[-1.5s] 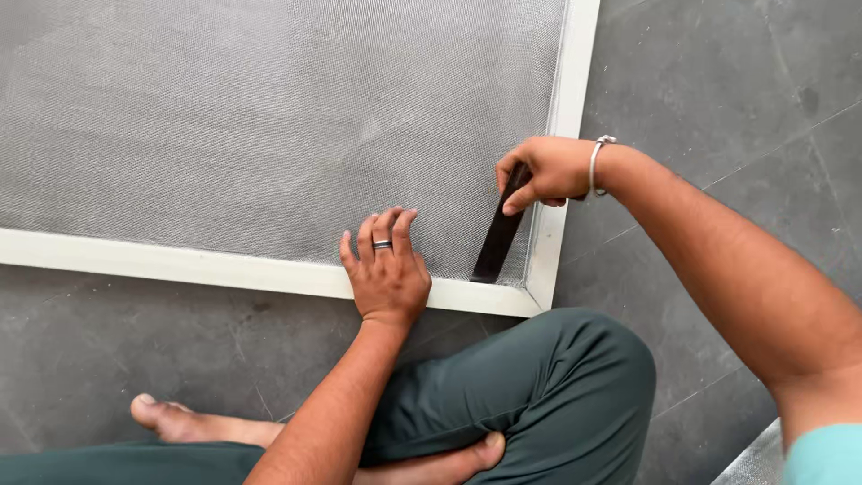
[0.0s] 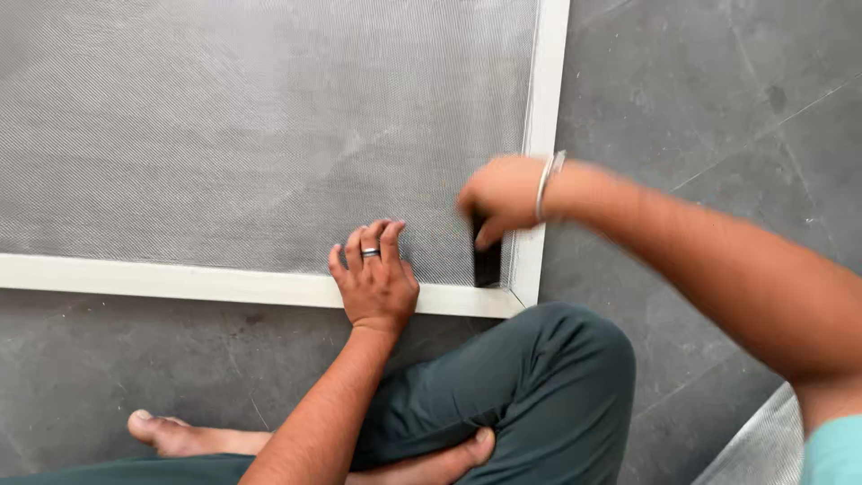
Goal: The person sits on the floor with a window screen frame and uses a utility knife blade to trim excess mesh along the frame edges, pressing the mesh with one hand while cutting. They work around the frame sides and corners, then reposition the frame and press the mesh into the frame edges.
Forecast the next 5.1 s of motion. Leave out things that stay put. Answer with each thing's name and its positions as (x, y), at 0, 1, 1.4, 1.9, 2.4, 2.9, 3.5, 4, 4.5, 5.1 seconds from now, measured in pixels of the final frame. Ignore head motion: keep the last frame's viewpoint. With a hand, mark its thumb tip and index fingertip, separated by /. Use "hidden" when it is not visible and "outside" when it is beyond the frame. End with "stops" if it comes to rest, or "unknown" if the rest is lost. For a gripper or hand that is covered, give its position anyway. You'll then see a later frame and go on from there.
metal try square: (488, 245) (509, 233) (490, 229) (411, 223) (377, 216) (339, 236) (304, 264) (282, 209) (410, 165) (585, 112)
left hand: (398, 260)/(398, 224) (397, 263)/(396, 230) (397, 260)/(396, 225) (270, 241)/(268, 224) (269, 251)/(269, 233) (268, 249)/(263, 231) (260, 256)/(252, 230) (217, 253)/(202, 228) (274, 265)/(257, 241) (355, 264)/(341, 237)
right hand: (476, 260)/(472, 242) (514, 229)/(521, 219) (484, 234)/(488, 221) (415, 211)/(424, 205) (366, 206)/(376, 199) (318, 239)/(332, 225) (281, 250)/(279, 230) (272, 197)/(285, 193) (423, 156)/(431, 160) (622, 123)/(613, 127)

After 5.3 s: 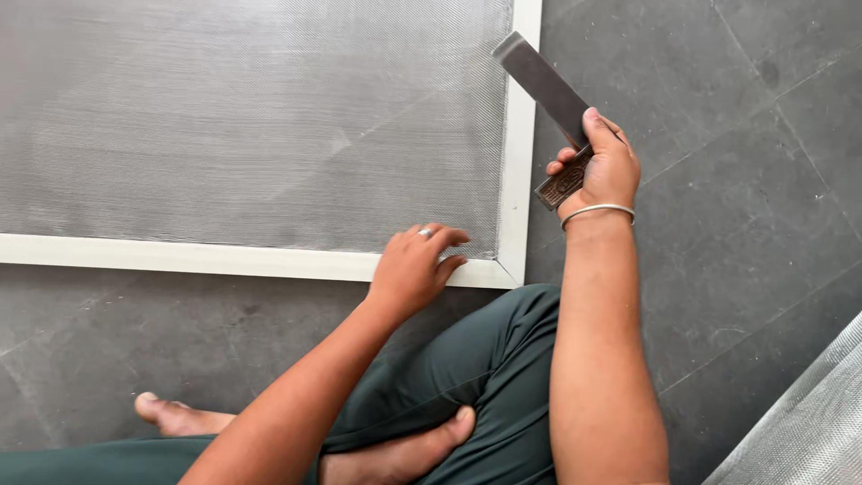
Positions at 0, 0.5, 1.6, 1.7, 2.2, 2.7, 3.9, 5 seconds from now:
metal try square: (558, 104) (554, 100) (554, 100) (555, 102) (553, 100) (552, 102) (548, 99) (594, 100)
left hand: (462, 260)/(461, 240) (489, 257)/(478, 255) (484, 260)/(475, 252) (485, 260)/(475, 252) (484, 255)/(477, 253) (470, 295)/(477, 252) (470, 293)/(463, 261) (507, 262)/(486, 234)
right hand: (597, 109)/(590, 115) (589, 108)/(579, 114) (585, 105)/(578, 111) (585, 106)/(578, 111) (582, 104)/(573, 110) (580, 106)/(574, 113) (574, 105)/(566, 111) (628, 108)/(612, 115)

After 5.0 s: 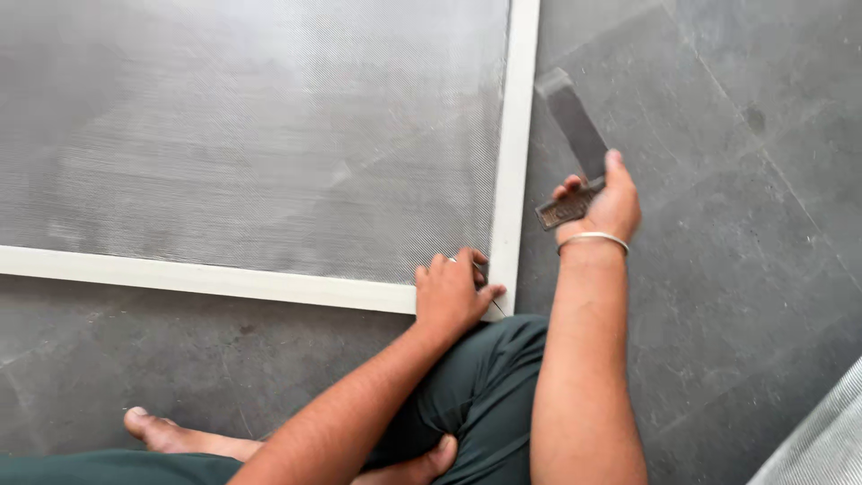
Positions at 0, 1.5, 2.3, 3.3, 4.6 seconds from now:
metal try square: (580, 141) (598, 191) stops
white window screen frame with mesh: (256, 145) (172, 27) (193, 1) (121, 64) (42, 111)
left hand: (502, 294)/(482, 265) (349, 265)/(360, 238) (167, 229)/(181, 195) (213, 281)/(199, 251) (322, 317)/(300, 281)
right hand: (618, 149)/(604, 155) (520, 156)/(530, 156) (281, 287)/(287, 289) (313, 272)/(333, 246) (426, 252)/(430, 247)

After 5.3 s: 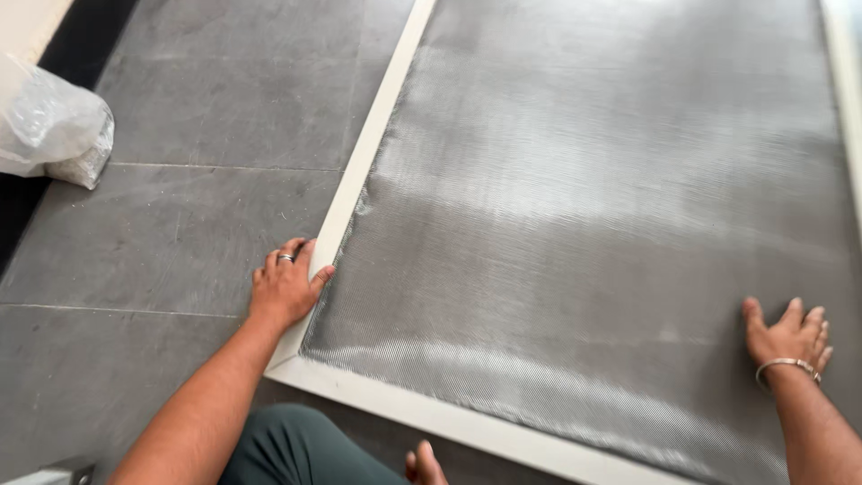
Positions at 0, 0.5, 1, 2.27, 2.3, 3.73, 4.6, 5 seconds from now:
left hand: (332, 267)/(310, 238) (338, 281)/(320, 254) (341, 282)/(323, 255) (345, 278)/(327, 249) (345, 278)/(326, 249) (344, 286)/(327, 249) (331, 293)/(326, 253) unknown
right hand: (738, 284)/(806, 280) (500, 143)/(519, 112) (400, 221)/(394, 189) (362, 294)/(360, 257) (361, 302)/(357, 267) (477, 262)/(477, 222) (676, 226)/(696, 192) (649, 404)/(642, 353)

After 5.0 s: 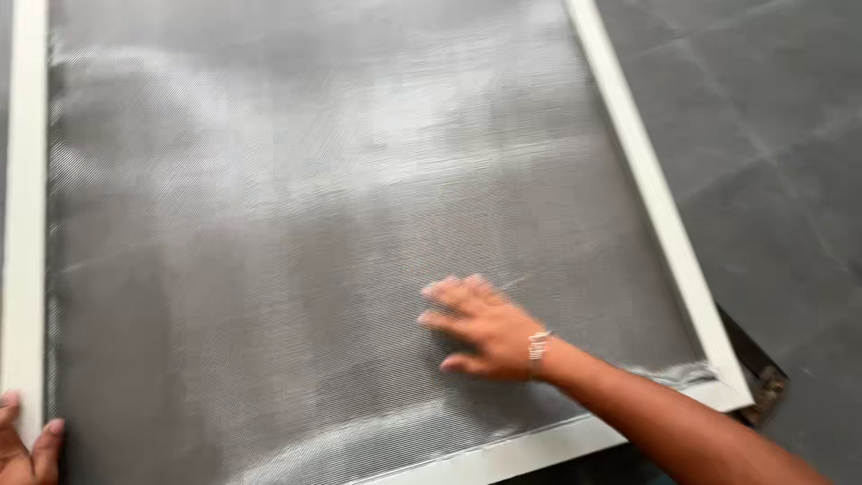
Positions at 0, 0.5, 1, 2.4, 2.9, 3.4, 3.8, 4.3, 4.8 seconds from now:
right hand: (458, 353)/(437, 305) (646, 271)/(647, 241) (637, 267)/(639, 238) (548, 386)/(543, 369) (568, 409)/(565, 400) (566, 408)/(566, 401) (561, 399)/(562, 390) (543, 377)/(544, 370) (542, 382)/(544, 374)

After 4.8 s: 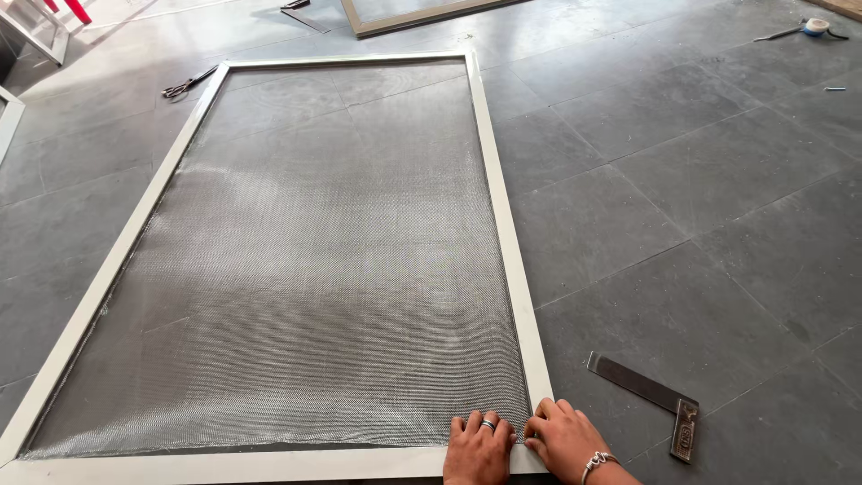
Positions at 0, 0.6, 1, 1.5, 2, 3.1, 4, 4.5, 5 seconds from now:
left hand: (513, 435)/(505, 428) (509, 439)/(501, 434) (514, 438)/(506, 438) (515, 442)/(507, 439) (470, 482)/(459, 421) (468, 449)/(475, 422) (411, 450)/(414, 426) (409, 448)/(417, 430) (404, 453)/(402, 431)
right hand: (528, 442)/(531, 435) (533, 435)/(529, 421) (540, 439)/(533, 433) (540, 448)/(538, 439) (525, 468)/(514, 421) (512, 451)/(503, 414) (457, 454)/(446, 417) (461, 446)/(446, 428) (474, 446)/(466, 426)

